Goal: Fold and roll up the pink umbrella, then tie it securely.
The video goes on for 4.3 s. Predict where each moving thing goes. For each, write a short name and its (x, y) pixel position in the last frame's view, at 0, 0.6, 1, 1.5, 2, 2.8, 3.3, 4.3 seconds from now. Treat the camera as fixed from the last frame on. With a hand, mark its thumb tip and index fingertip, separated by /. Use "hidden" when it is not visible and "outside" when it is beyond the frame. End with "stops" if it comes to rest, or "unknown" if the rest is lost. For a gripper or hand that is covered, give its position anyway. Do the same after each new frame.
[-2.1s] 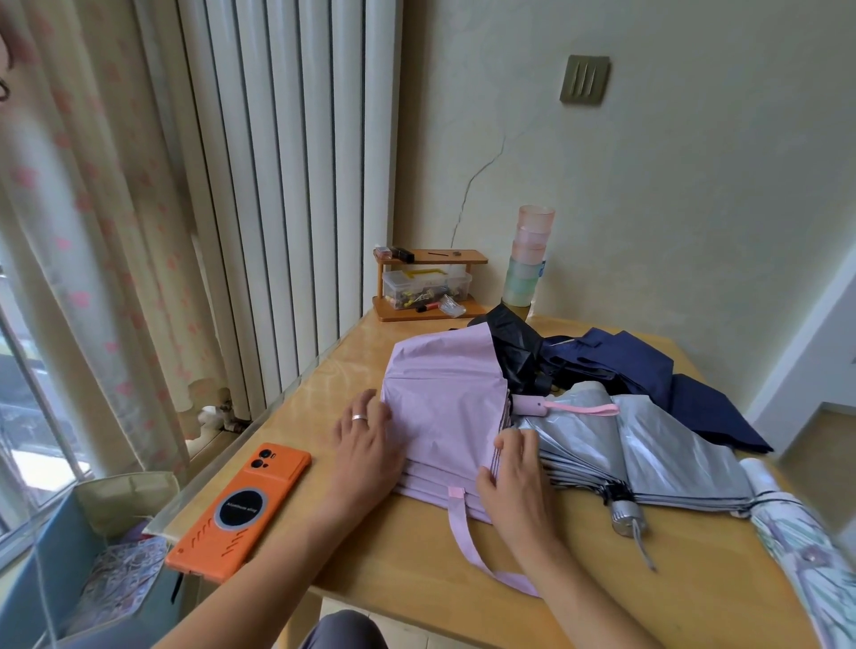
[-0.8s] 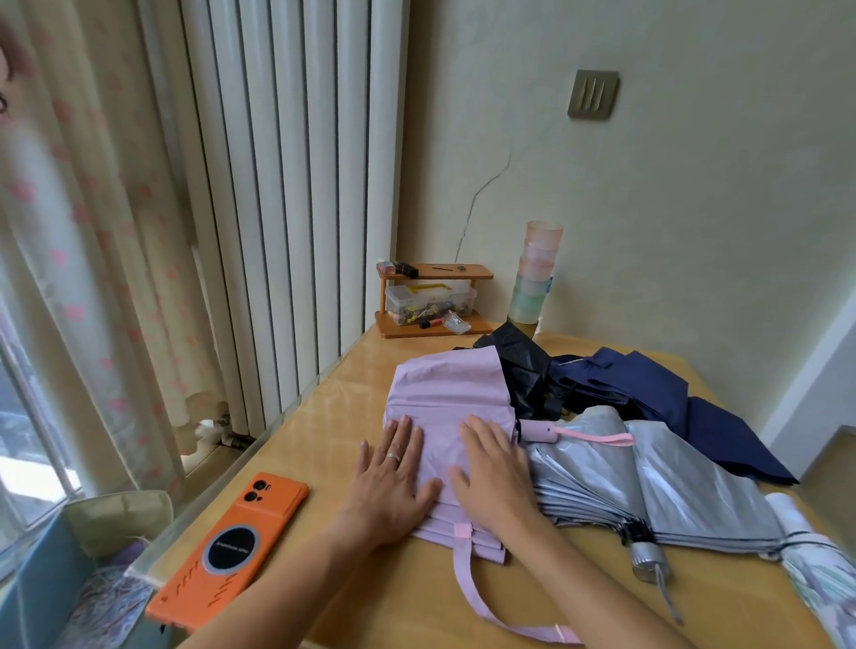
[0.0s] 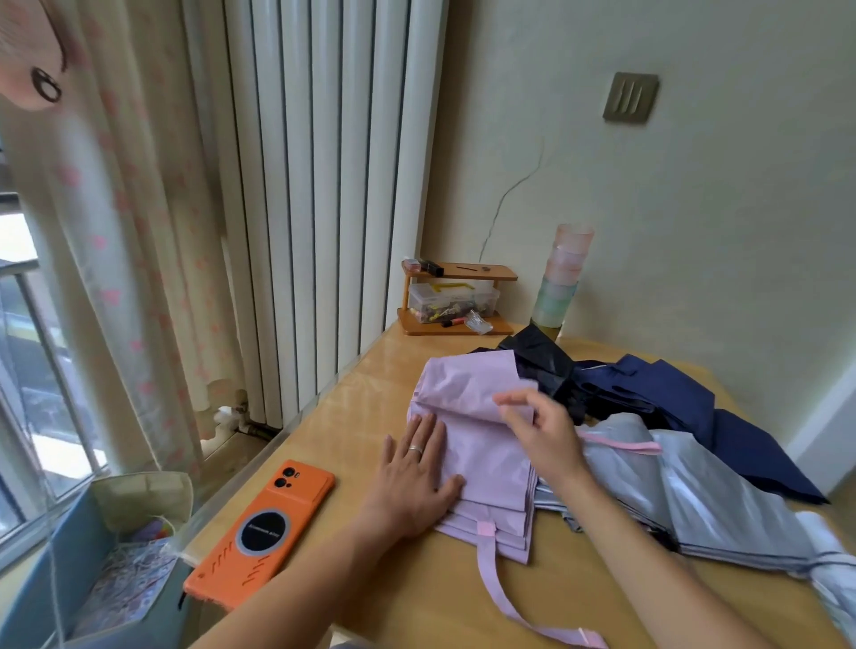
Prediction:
left hand: (459, 470)/(439, 417) (417, 425)/(423, 430) (422, 444)/(418, 464) (417, 462)/(400, 462) (449, 466)/(446, 416) (453, 465)/(448, 418) (451, 465)/(446, 420) (447, 450)/(446, 414)
right hand: (500, 408)/(495, 403) (519, 482)/(527, 466) (521, 475)/(532, 465) (514, 501)/(523, 473) (509, 506)/(516, 475) (482, 454)/(496, 413) (505, 397)/(518, 387) (497, 476)/(497, 477)

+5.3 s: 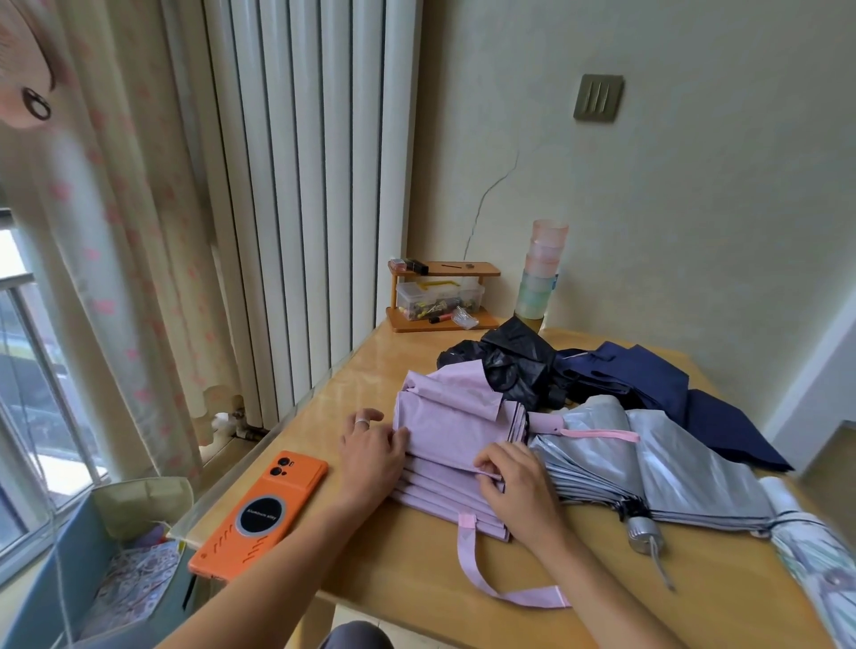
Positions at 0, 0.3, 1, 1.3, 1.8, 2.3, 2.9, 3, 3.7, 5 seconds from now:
left hand: (396, 427)/(395, 447) (399, 417)/(400, 445) (411, 447)/(414, 402) (435, 449)/(429, 401) (439, 451)/(429, 404) (434, 449)/(431, 407) (434, 451)/(431, 407) (433, 452)/(431, 407) (426, 447)/(413, 403) (419, 362)/(419, 372)
right hand: (485, 478)/(481, 472) (504, 466)/(492, 468) (502, 487)/(491, 484) (501, 478)/(490, 485) (427, 432)/(426, 394) (468, 444)/(478, 403) (472, 370)/(488, 362) (462, 370)/(475, 366) (490, 387)/(510, 414) (499, 360)/(500, 378)

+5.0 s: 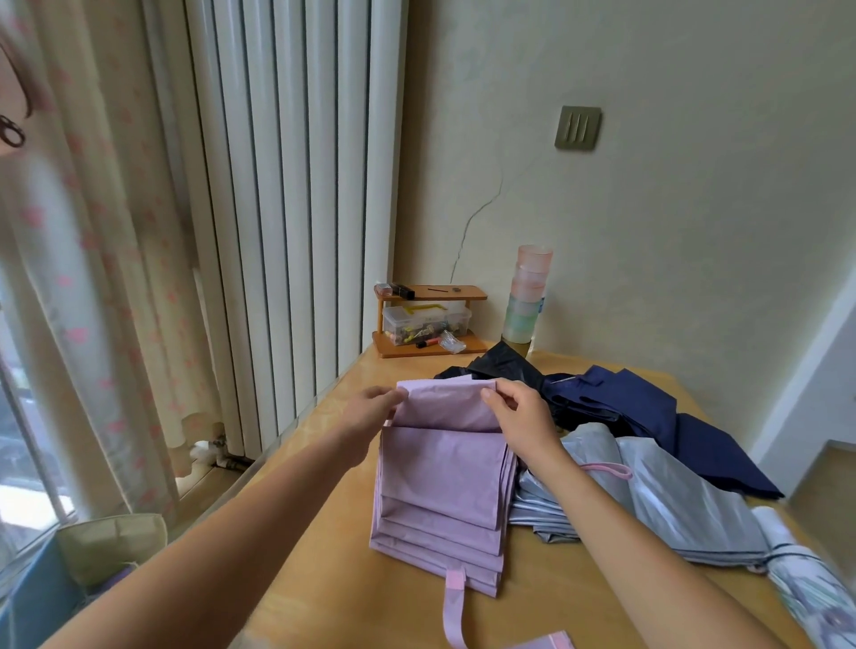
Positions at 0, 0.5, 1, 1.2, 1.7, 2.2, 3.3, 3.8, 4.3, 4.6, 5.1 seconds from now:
left hand: (404, 393)/(404, 403) (394, 387)/(393, 394) (401, 391)/(395, 361) (402, 397)/(405, 373) (392, 448)/(395, 442) (423, 457)/(427, 432) (436, 494)/(408, 427) (436, 496)/(407, 427) (436, 500)/(404, 431) (432, 485)/(408, 433) (400, 480)/(395, 443)
right hand: (486, 391)/(488, 409) (495, 399)/(496, 389) (480, 386)/(497, 365) (470, 391)/(478, 362) (472, 466)/(477, 460) (474, 522)/(470, 525) (456, 472)/(473, 427) (460, 411)/(474, 407) (455, 386)/(461, 388) (479, 400)/(484, 376) (473, 449)/(466, 448)

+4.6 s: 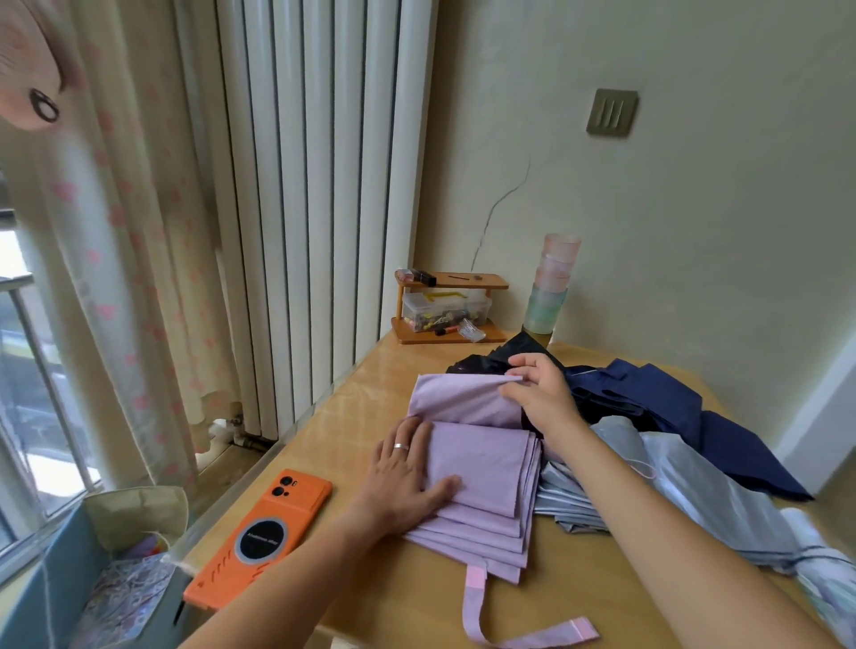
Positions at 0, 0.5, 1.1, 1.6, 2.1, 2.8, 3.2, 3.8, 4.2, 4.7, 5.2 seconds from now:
pink folding umbrella: (475, 451) (469, 462) (466, 469) (466, 469) (465, 468) (466, 472) (466, 468) (469, 467) (471, 454) (468, 447) (487, 438)
left hand: (454, 471)/(430, 419) (422, 464)/(417, 428) (421, 458)/(422, 455) (421, 467)/(412, 475) (417, 458)/(417, 438) (441, 454)/(428, 427) (438, 463)/(423, 430) (434, 479)/(431, 450) (428, 471)/(431, 446) (414, 468)/(423, 438) (425, 454)/(427, 435)
right hand: (503, 388)/(509, 365) (496, 437)/(490, 435) (513, 496)/(496, 496) (512, 504)/(498, 509) (492, 462)/(474, 476) (437, 454)/(445, 410) (479, 477)/(476, 431) (485, 472)/(491, 440) (528, 469)/(503, 410) (535, 441)/(543, 427) (575, 455)/(561, 415)

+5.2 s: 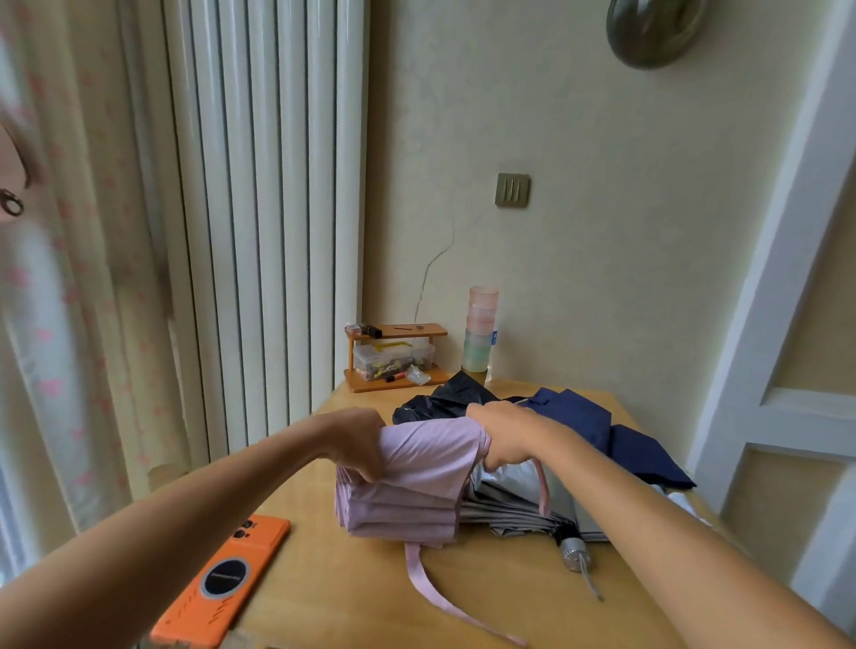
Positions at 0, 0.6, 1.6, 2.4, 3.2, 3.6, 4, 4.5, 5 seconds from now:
left hand: (371, 476)/(374, 462) (401, 485)/(387, 452) (397, 479)/(395, 452) (390, 483)/(381, 465) (382, 495)/(376, 472) (385, 497)/(379, 474) (390, 498)/(389, 451) (390, 499)/(386, 486) (394, 480)/(397, 459)
right hand: (494, 463)/(481, 432) (451, 458)/(446, 430) (461, 432)/(450, 413) (443, 466)/(434, 413) (451, 488)/(445, 432) (435, 484)/(442, 441) (461, 485)/(471, 461) (448, 477)/(449, 439) (462, 496)/(468, 472)

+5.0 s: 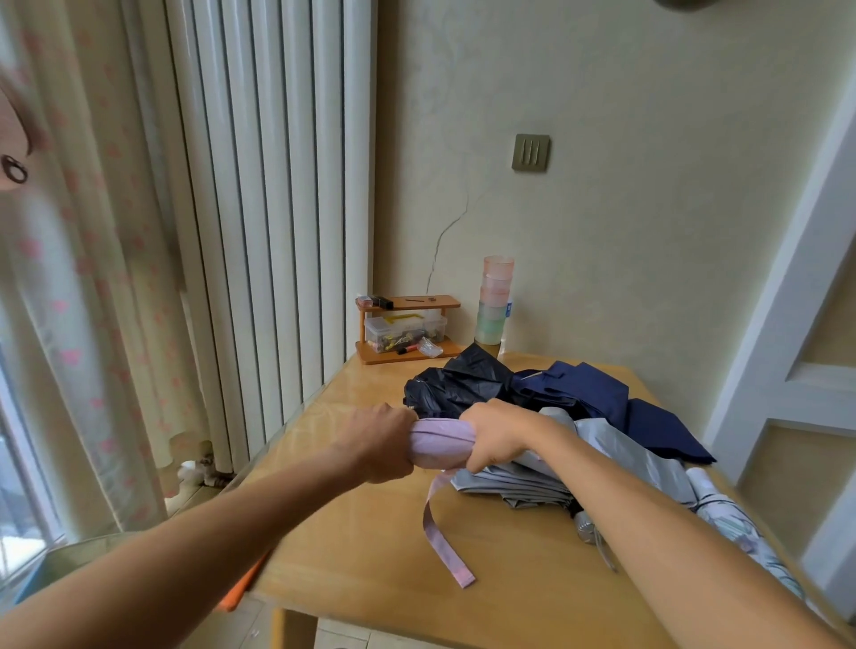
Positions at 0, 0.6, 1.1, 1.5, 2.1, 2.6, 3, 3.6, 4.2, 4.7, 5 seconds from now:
pink folding umbrella: (440, 442) (434, 402) (432, 396) (425, 394) (445, 402) (451, 402) (481, 408) (462, 394) (418, 395) (444, 415) (448, 421)
left hand: (406, 451)/(408, 431) (420, 463)/(414, 460) (428, 458)/(422, 454) (417, 449)/(410, 448) (441, 471)/(424, 469) (445, 460)/(442, 466) unknown
right hand: (475, 468)/(482, 444) (462, 401)/(438, 428) (462, 427)/(460, 442) (463, 424)/(466, 441) (454, 408)/(447, 420) (465, 405)/(454, 427) (481, 398)/(452, 390) (454, 391)/(467, 411) (447, 422)/(451, 434) (450, 414)/(467, 426) (451, 413)/(463, 429)

